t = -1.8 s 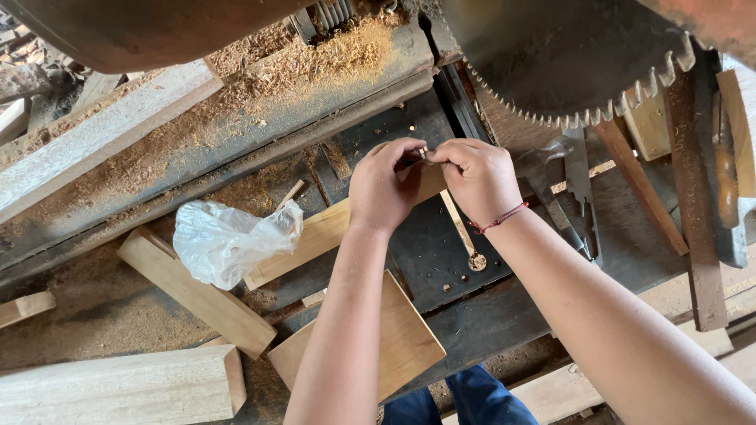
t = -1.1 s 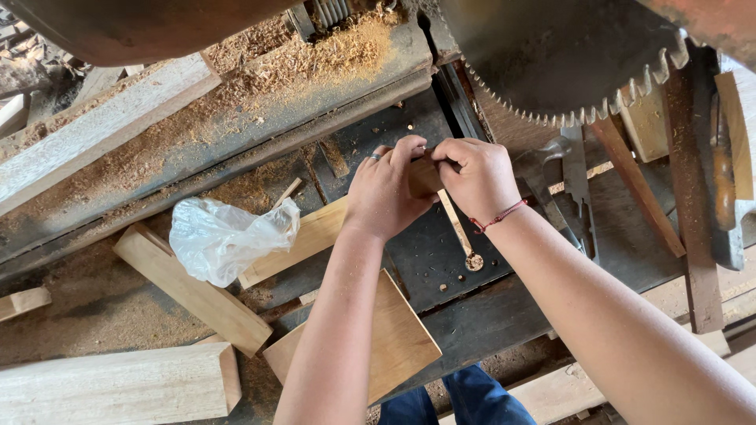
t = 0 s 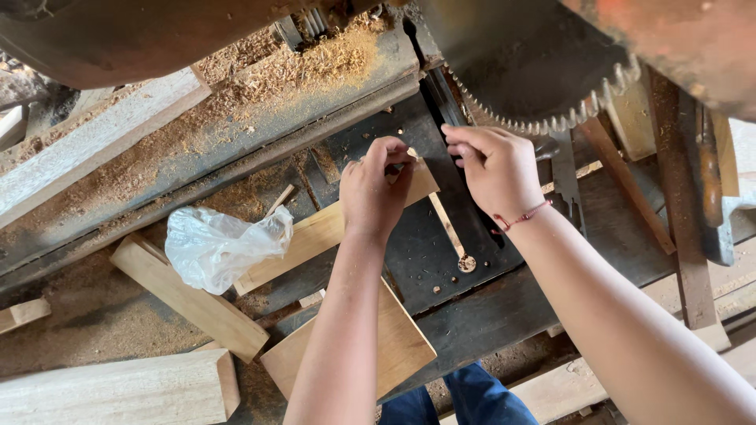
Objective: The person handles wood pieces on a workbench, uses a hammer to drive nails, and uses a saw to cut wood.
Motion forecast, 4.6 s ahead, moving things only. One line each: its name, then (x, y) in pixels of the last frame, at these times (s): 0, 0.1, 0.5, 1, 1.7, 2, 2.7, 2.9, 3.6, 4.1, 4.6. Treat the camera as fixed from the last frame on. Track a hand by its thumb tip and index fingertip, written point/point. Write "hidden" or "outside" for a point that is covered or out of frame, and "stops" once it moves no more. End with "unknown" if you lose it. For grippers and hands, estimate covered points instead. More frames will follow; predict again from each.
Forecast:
long pale wooden slat: (332, 228) (332, 226) (335, 224) (342, 225) (348, 223) (351, 221) (348, 220) stops
claw hammer with orange and black grip: (555, 213) (555, 213) (545, 229) (558, 221) (565, 220) (566, 220) (566, 219) (565, 219) (535, 204) (515, 198) (506, 199)
small metal nail: (411, 155) (410, 153) (415, 151) (418, 152) (425, 149) (426, 147) (423, 147) (423, 148) (424, 147) hidden hidden
left hand: (410, 163)/(399, 150) (411, 163)/(400, 153) (417, 159)/(413, 159) (424, 162)/(414, 161) (425, 157)/(421, 161) (425, 156)/(423, 160) (427, 157)/(426, 155) (427, 157)/(425, 157) (429, 155)/(426, 157) (425, 158)/(416, 165) (422, 159)/(418, 162)
right hand: (460, 145)/(445, 127) (470, 157)/(460, 144) (531, 243)/(557, 209) (552, 241)/(571, 219) (559, 240)/(574, 217) (558, 240)/(573, 217) (559, 238)/(572, 214) (559, 237)/(573, 215) (540, 228)/(541, 198) (520, 223)/(516, 191) (517, 227)/(511, 195)

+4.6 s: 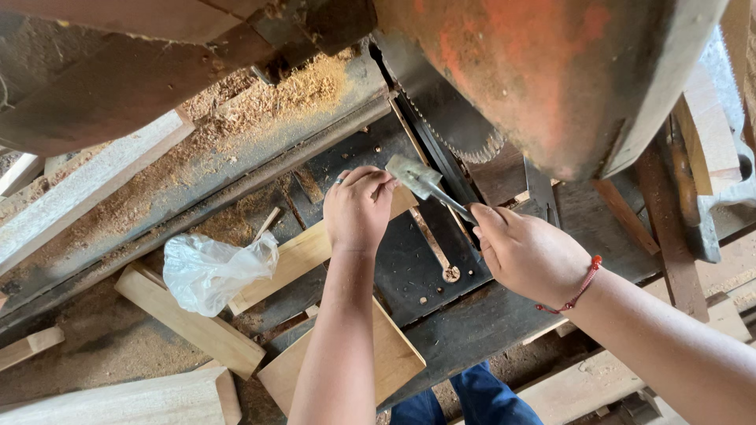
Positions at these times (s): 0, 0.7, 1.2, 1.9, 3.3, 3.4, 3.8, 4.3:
right hand: (484, 239)/(478, 209) (479, 236)/(474, 208) (477, 238)/(470, 211) (478, 233)/(477, 209) (469, 238)/(467, 211) stops

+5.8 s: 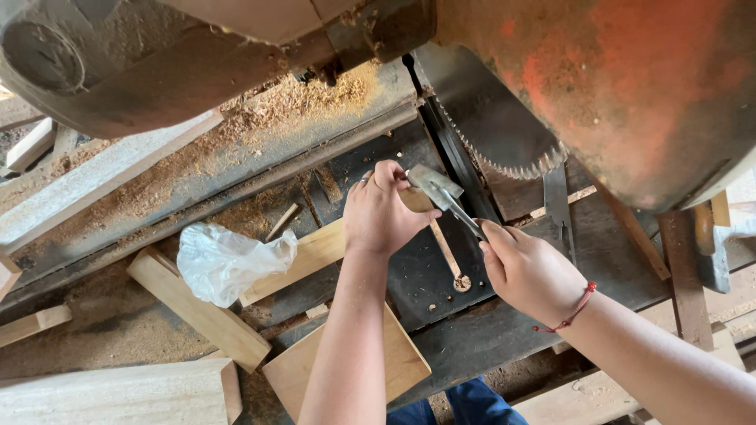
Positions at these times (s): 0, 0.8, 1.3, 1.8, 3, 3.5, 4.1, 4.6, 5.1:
claw hammer with orange and black grip: (475, 228) (504, 244) (526, 252) (520, 233) (523, 240) (513, 228) (510, 227) (512, 231) (510, 235)
small metal nail: hidden (406, 184) (417, 224) stops
left hand: (435, 213)/(398, 176) (435, 213)/(399, 181) (400, 221)/(393, 200) (398, 217)/(394, 219) (409, 234)/(403, 233) stops
right hand: (486, 248)/(483, 224) (509, 258)/(510, 236) (543, 268)/(518, 236) (531, 248)/(478, 229) (575, 220)/(517, 230) (559, 212)/(505, 222) (563, 207)/(508, 219) (560, 214)/(506, 227) (555, 225)/(499, 231)

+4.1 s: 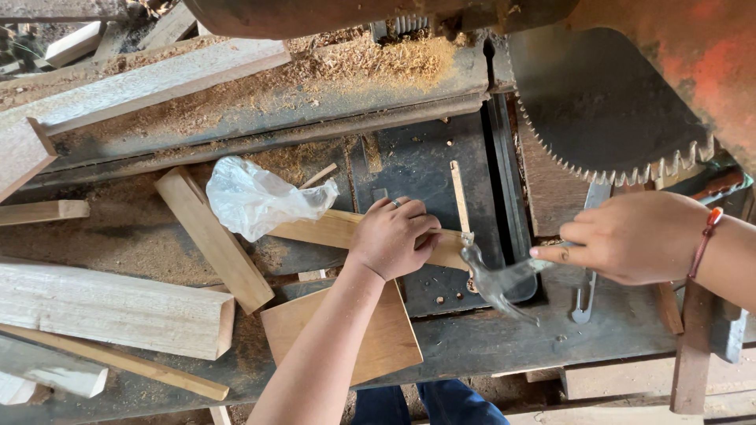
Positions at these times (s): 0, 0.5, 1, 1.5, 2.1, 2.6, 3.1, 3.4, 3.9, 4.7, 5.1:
long pale wooden slat: (360, 233) (362, 234) (363, 235) (364, 235) (369, 223) (378, 230) (406, 249) (463, 265) (354, 326) (273, 395) (264, 385)
rectangular brown wooden panel: (341, 336) (341, 336) (341, 336) (341, 336) (341, 336) (360, 329) (357, 355) (352, 352) (326, 272) (311, 312) (295, 318)
claw hammer with orange and black grip: (546, 260) (548, 264) (547, 268) (550, 284) (615, 234) (647, 260) stops
left hand: (438, 235)/(431, 234) (439, 236)/(432, 234) (438, 238)/(432, 235) (438, 241)/(433, 235) (414, 305)/(404, 270) (351, 381)/(372, 339) outside/(351, 354) (294, 409)/(350, 343) (252, 328)/(273, 297) (261, 344)/(281, 321) (245, 343)/(275, 325)
right hand: (603, 254)/(540, 249) (598, 260)/(536, 256) (591, 270)/(530, 259) (611, 290)/(549, 269) (607, 250)/(614, 213) (477, 272)/(500, 213) (472, 306)/(484, 263) (520, 344)/(537, 291) (493, 404)/(482, 304) (393, 368)/(357, 308) (394, 361)/(358, 301)

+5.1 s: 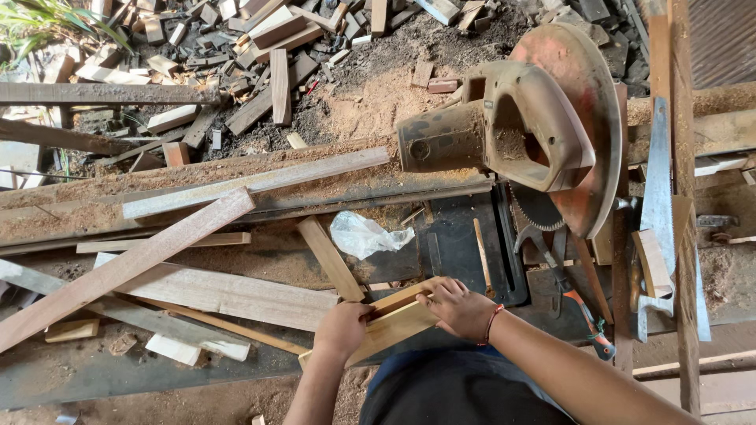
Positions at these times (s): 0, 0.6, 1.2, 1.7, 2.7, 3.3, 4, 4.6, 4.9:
long pale wooden slat: (373, 336) (370, 331) (381, 324) stops
rectangular brown wooden panel: (392, 301) (396, 294) (400, 293) (402, 290) (405, 285) stops
left hand: (361, 316)/(372, 309) (411, 328)/(405, 294) (412, 327)/(408, 292) stops
right hand: (438, 329)/(420, 296) (438, 323)/(421, 290) (454, 313)/(450, 275) (467, 306)/(450, 276) (459, 291)/(450, 278) (457, 291)/(450, 279) (457, 295)/(451, 281) (456, 294)/(453, 291) (456, 293)/(453, 295)

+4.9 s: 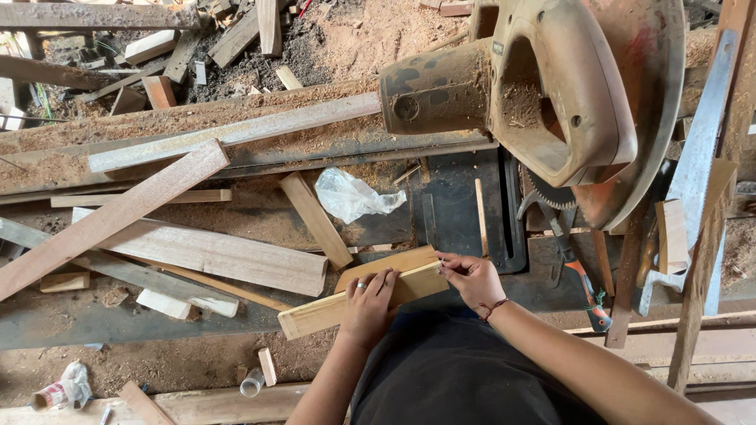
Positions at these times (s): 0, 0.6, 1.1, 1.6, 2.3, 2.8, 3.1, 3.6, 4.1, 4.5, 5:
rectangular brown wooden panel: (386, 262) (384, 263) (383, 263) (384, 262) (385, 262) (386, 261) (383, 262) (378, 268) (370, 273) (368, 276) hidden
claw hammer with orange and black grip: (571, 257) (571, 257) (571, 257) (571, 257) (571, 257) (571, 257) (571, 257) (572, 250) (571, 265) (527, 313) (514, 310)
left hand: (397, 308)/(393, 270) (421, 298)/(418, 263) (419, 295)/(418, 263) (419, 297)/(419, 263) (420, 297)/(420, 263) (419, 294)/(421, 261) (419, 293)/(419, 271) (419, 293)/(418, 263) (418, 291)/(415, 263) stops
right hand: (443, 270)/(440, 271) (444, 268)/(440, 270) (443, 268)/(440, 271) (444, 270)/(442, 274) (445, 269)/(442, 273) (445, 265)/(442, 269) (444, 262)/(441, 264) (547, 256)/(582, 246) (570, 275)/(578, 273) (533, 324)/(536, 317) (515, 316)/(520, 307)

